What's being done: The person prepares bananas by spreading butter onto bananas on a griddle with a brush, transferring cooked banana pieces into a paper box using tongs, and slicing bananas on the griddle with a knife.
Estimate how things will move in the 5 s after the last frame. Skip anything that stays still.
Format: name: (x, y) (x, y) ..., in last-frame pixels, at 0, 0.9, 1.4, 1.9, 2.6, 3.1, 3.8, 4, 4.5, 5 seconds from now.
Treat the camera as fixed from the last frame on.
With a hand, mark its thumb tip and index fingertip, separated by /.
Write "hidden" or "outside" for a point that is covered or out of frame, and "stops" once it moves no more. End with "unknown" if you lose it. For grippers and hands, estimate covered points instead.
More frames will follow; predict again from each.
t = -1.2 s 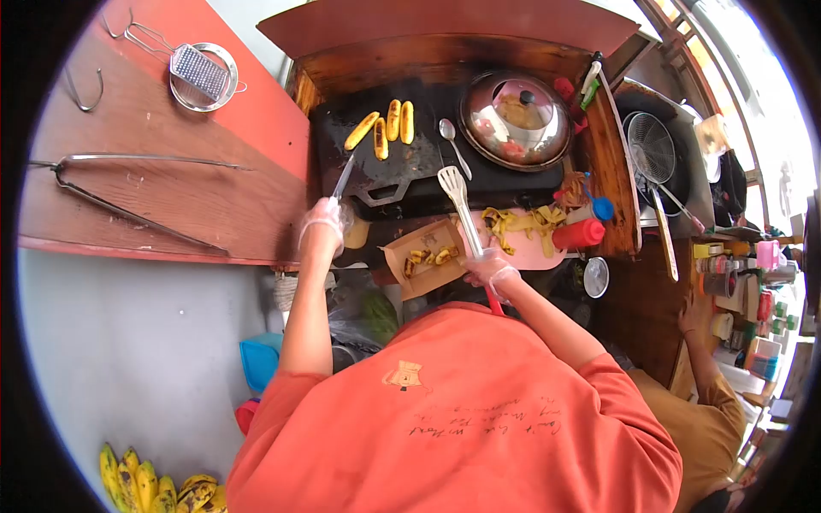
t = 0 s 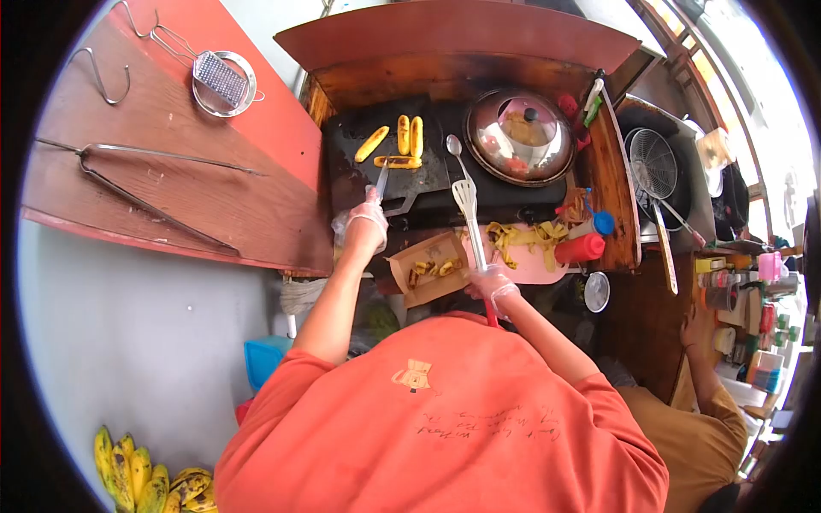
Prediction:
small kitchen knife: (381, 182) (387, 184) (347, 175) (381, 149) (355, 178) (357, 147) (370, 163) (369, 156) (381, 130) (380, 133)
left hand: (379, 198)/(370, 201) (380, 210)/(389, 217) (344, 207)/(339, 195) (369, 169)/(367, 172) (338, 193)/(340, 193) (356, 160)/(355, 154) (358, 182)/(359, 178) (355, 162)/(355, 174) (361, 148)/(360, 144) (364, 148)/(358, 145)

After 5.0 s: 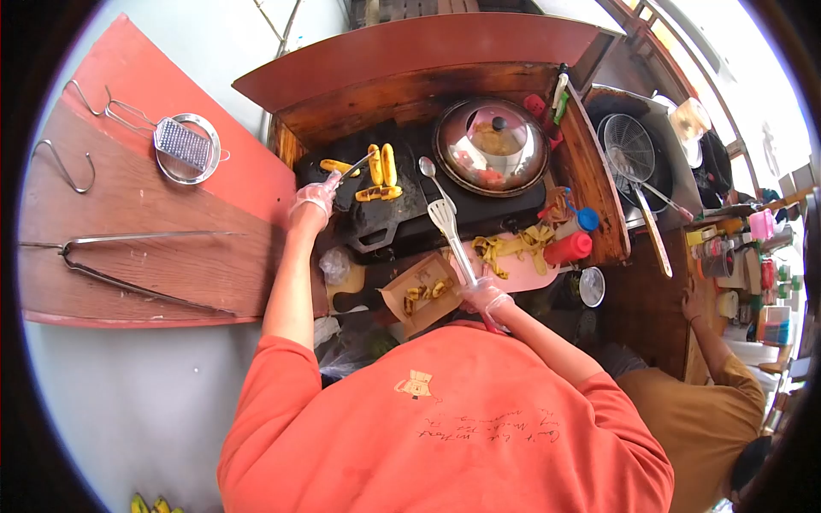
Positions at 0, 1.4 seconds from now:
small kitchen knife: (351, 169) (349, 189)
left hand: (337, 187)/(332, 185) (324, 213)/(330, 200)

